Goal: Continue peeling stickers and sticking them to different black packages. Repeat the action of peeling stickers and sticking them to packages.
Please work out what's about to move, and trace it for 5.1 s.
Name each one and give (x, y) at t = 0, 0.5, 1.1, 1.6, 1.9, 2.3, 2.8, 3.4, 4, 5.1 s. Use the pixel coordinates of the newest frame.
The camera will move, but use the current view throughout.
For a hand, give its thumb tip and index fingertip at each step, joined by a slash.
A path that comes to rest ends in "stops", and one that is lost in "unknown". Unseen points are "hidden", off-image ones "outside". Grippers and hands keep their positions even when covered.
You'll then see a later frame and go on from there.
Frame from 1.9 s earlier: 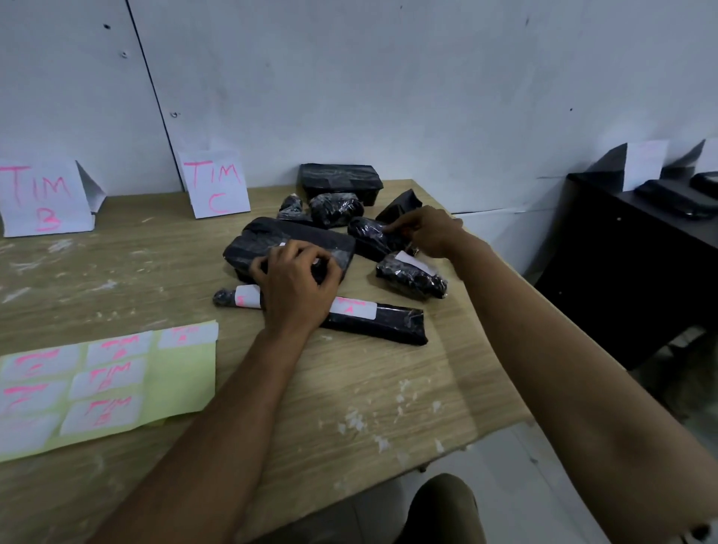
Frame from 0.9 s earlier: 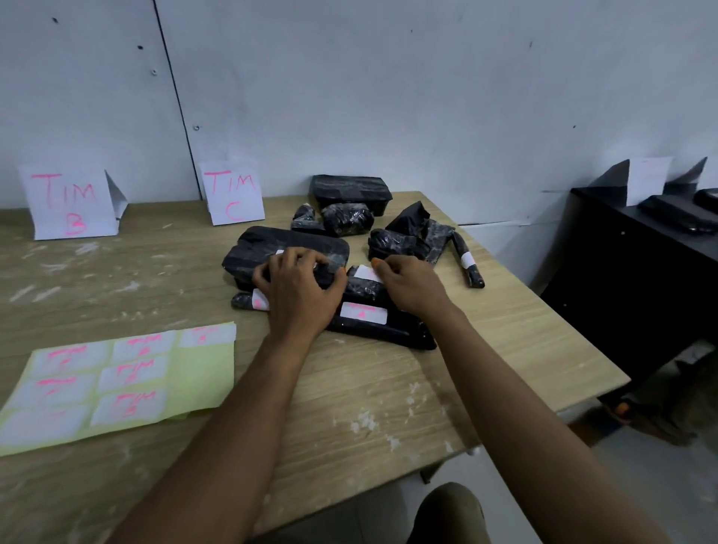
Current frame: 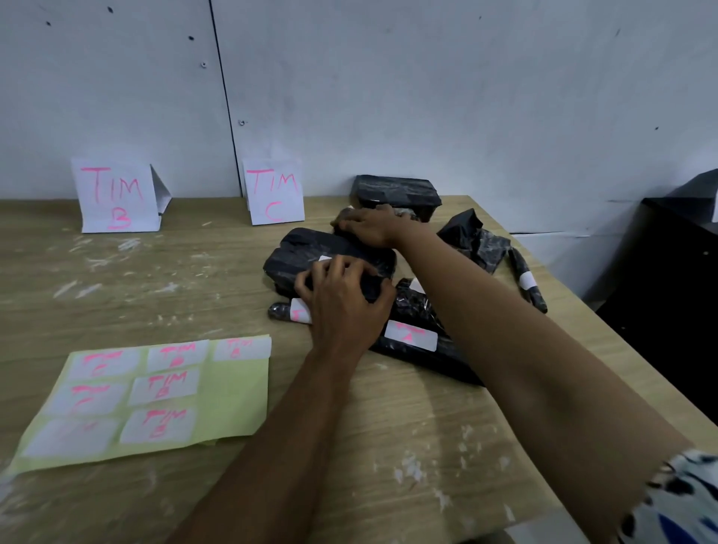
yellow sticker sheet: (155, 397) (155, 397) (155, 397) (155, 397) (155, 397) (155, 397) (203, 404) (210, 403) (210, 402) (202, 400)
white sticker with pink writing: (241, 348) (241, 348) (241, 348) (241, 348) (241, 348) (241, 348) (241, 348) (242, 352) (254, 353) (256, 348)
small black roll package with label: (291, 311) (291, 311) (291, 311) (291, 311) (291, 311) (291, 311) (291, 311) (291, 311) (291, 311) (272, 286)
long flat black package with label: (417, 344) (417, 344) (417, 344) (393, 327) (384, 321) (375, 325) (386, 337) stops
shiny oval black package with label: (413, 303) (413, 303) (413, 303) (402, 297) (391, 289) (389, 294) (397, 296) stops
rounded shiny black package: (398, 214) (428, 214) (423, 221) stops
small lumpy black package: (346, 219) (382, 232) (390, 230) stops
left hand: (385, 278)/(374, 276) (386, 278)/(373, 276) (383, 277)/(362, 269) (352, 279)/(322, 260) (344, 271)/(318, 253) (296, 275)/(300, 267) (237, 358)/(239, 330) (244, 356)/(242, 335) (233, 345)/(241, 334) (250, 322)/(255, 303)
right hand: (341, 222)/(336, 223) (370, 225)/(371, 229) (433, 327)/(436, 277) (399, 353)/(415, 282) (384, 344)/(407, 276) (348, 317)/(367, 283) (274, 351)/(277, 331) (266, 349)/(274, 332) (285, 337)/(288, 338) (301, 294)/(303, 288)

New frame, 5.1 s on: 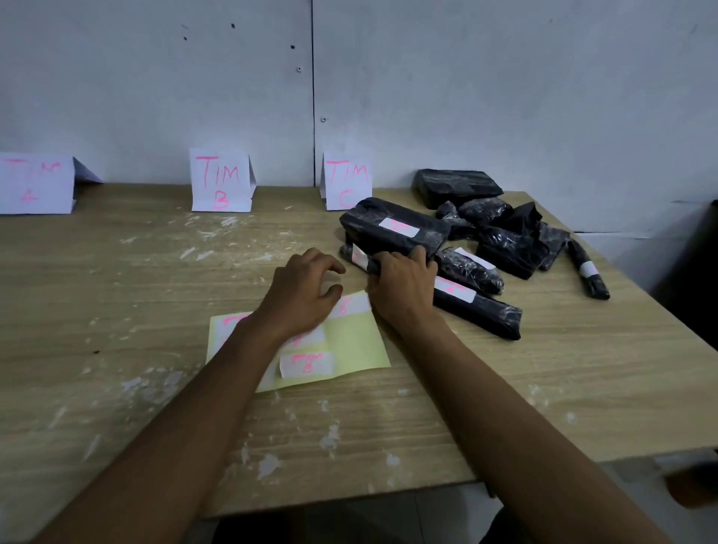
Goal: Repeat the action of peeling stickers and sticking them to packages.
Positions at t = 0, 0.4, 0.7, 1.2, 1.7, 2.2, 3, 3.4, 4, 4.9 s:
small black roll package with label: (359, 257) (352, 271) (351, 273) (350, 277) (347, 276) (356, 270) (346, 277) (346, 279) (363, 264) (360, 265)
left hand: (339, 286)/(343, 271) (336, 290)/(345, 264) (338, 288)/(345, 260) (336, 285)/(345, 259) (342, 289)/(340, 263) (335, 284)/(334, 261) (335, 279)/(344, 257) (339, 276)/(344, 262) (336, 286)/(340, 260) (345, 306)/(339, 286)
right hand: (379, 267)/(379, 263) (364, 274)/(358, 264) (360, 272)/(359, 259) (363, 279)/(356, 261) (361, 277)/(351, 265) (375, 274)/(374, 266) (361, 275)/(352, 264) (357, 271)/(352, 263) (381, 263)/(387, 263) (380, 276)/(375, 267)

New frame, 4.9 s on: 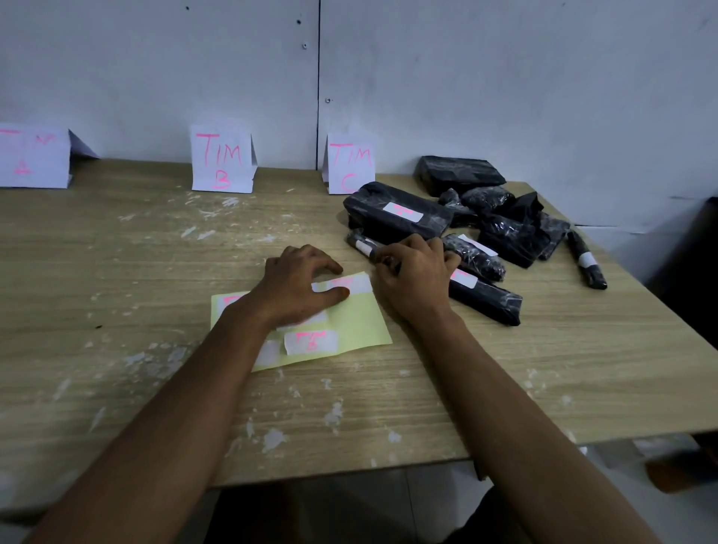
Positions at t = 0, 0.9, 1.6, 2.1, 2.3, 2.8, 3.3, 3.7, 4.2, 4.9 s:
yellow sticker sheet: (307, 323) (308, 321) (322, 318) (323, 321) (323, 320) (315, 330) (319, 330) (323, 328) (323, 324) (329, 319)
white sticker with pink writing: (350, 284) (344, 277) (351, 263) (350, 267) (353, 260) (338, 270) (342, 273) (343, 268) (351, 263) (377, 245)
left hand: (348, 288)/(342, 269) (346, 292)/(339, 261) (328, 268)/(333, 241) (332, 274)/(338, 249) (332, 271)/(338, 248) (332, 272)/(339, 244) (334, 279)/(340, 245) (336, 282)/(340, 248) (337, 280)/(339, 248) (337, 283)/(344, 254)
right hand: (383, 259)/(379, 250) (363, 278)/(361, 257) (345, 278)/(349, 258) (342, 287)/(350, 252) (344, 283)/(355, 242) (341, 280)/(347, 266) (344, 278)/(350, 269) (349, 268)/(354, 272) (365, 255)/(368, 259) (399, 241)/(398, 244)

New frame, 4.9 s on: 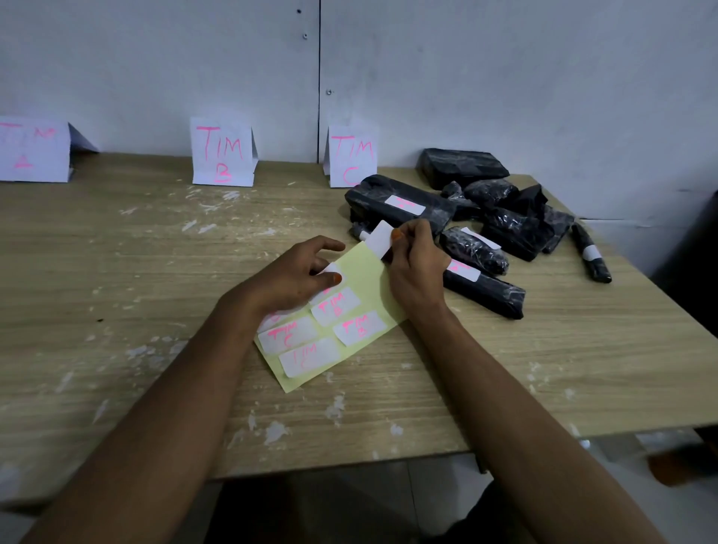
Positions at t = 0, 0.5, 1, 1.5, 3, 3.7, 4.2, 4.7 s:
yellow sticker sheet: (331, 313) (330, 311) (327, 311) (323, 298) (266, 288) stops
white sticker with pink writing: (379, 238) (394, 233) (399, 231) (407, 220) (450, 252) (527, 243) (550, 237) (534, 243)
left hand: (339, 277)/(345, 248) (338, 277)/(346, 252) (333, 272)/(342, 251) (316, 270)/(323, 238) (439, 249)/(439, 253) (517, 240)/(526, 233) (516, 208)/(528, 203) (500, 217)/(525, 219)
right hand: (401, 234)/(400, 237) (416, 228)/(413, 234) (428, 222)/(423, 226) (424, 218)/(422, 222) (436, 271)/(459, 246) (546, 242)/(557, 230) (559, 242)/(563, 241) (545, 247)/(550, 241)

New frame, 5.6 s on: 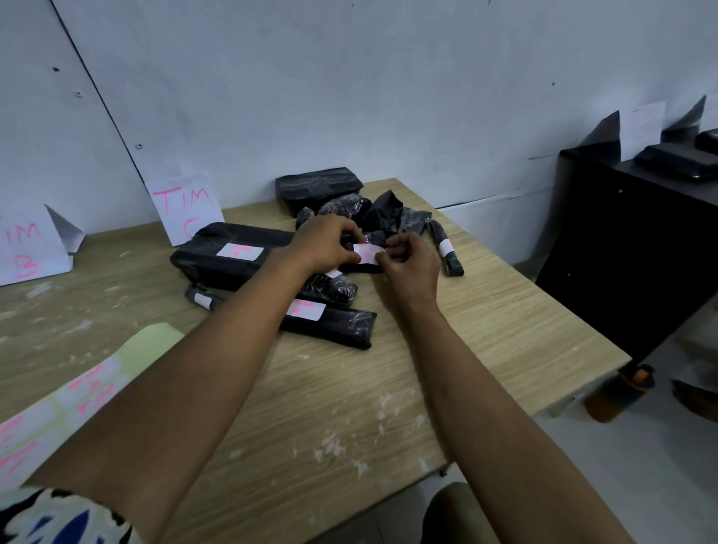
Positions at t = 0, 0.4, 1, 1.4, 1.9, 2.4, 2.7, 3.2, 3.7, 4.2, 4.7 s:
white sticker with pink writing: (368, 254) (368, 257) (367, 259) (369, 259) (368, 259) (369, 261) (366, 263) (369, 261) (369, 259) (374, 259) (370, 269)
medium black rectangular package: (368, 247) (369, 248) (369, 249) (371, 250) (372, 250) (375, 250) (378, 250) (376, 250) (375, 250) (378, 251) (379, 260)
left hand: (361, 260)/(363, 243) (363, 266)/(362, 244) (362, 257)/(361, 242) (354, 264)/(361, 244) (353, 264)/(361, 245) (361, 250)/(360, 246) (372, 246)/(358, 242) (359, 252)/(359, 245) (353, 270)/(358, 246) (373, 263)/(361, 244) (366, 250)/(368, 248)
right hand: (382, 254)/(387, 245) (382, 259)/(385, 247) (381, 260)/(386, 249) (381, 262)/(397, 250) (382, 258)/(398, 242) (388, 252)/(400, 244) (382, 248)/(398, 246) (388, 269)/(399, 248) (379, 273)/(397, 249) (373, 265)/(397, 253) (386, 261)/(404, 253)

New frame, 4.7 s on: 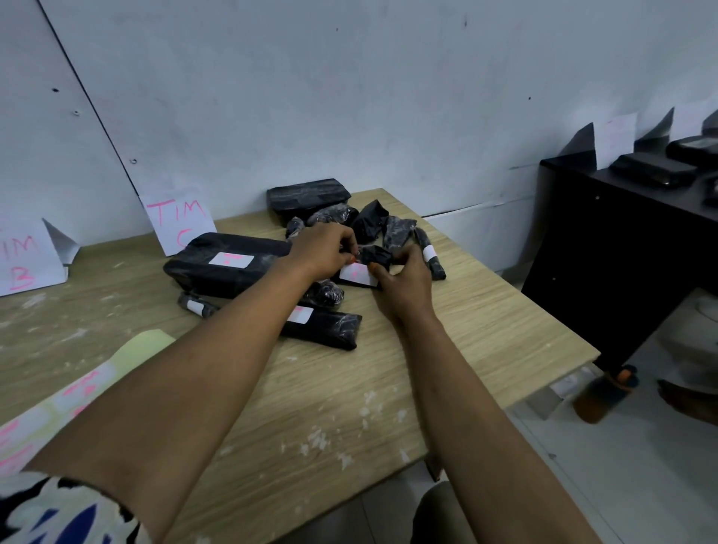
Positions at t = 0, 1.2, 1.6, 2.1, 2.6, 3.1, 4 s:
yellow sticker sheet: (67, 395) (67, 395) (67, 395) (67, 395) (67, 395) (74, 431) (73, 440)
white sticker with pink writing: (358, 274) hidden (477, 318) stops
medium black rectangular package: (367, 265) (444, 290) (480, 304) stops
left hand: (354, 256)/(355, 254) (387, 280)/(408, 266) (334, 261)/(344, 253) (134, 326)/(142, 321) (77, 347)/(95, 343) (74, 347)/(97, 341) (84, 337)/(102, 336)
right hand: (372, 265)/(390, 258) (449, 290)/(452, 282) (347, 287)/(347, 287) (173, 339)/(171, 343) (134, 360)/(124, 357) (127, 363)/(131, 357) (127, 351)/(133, 359)

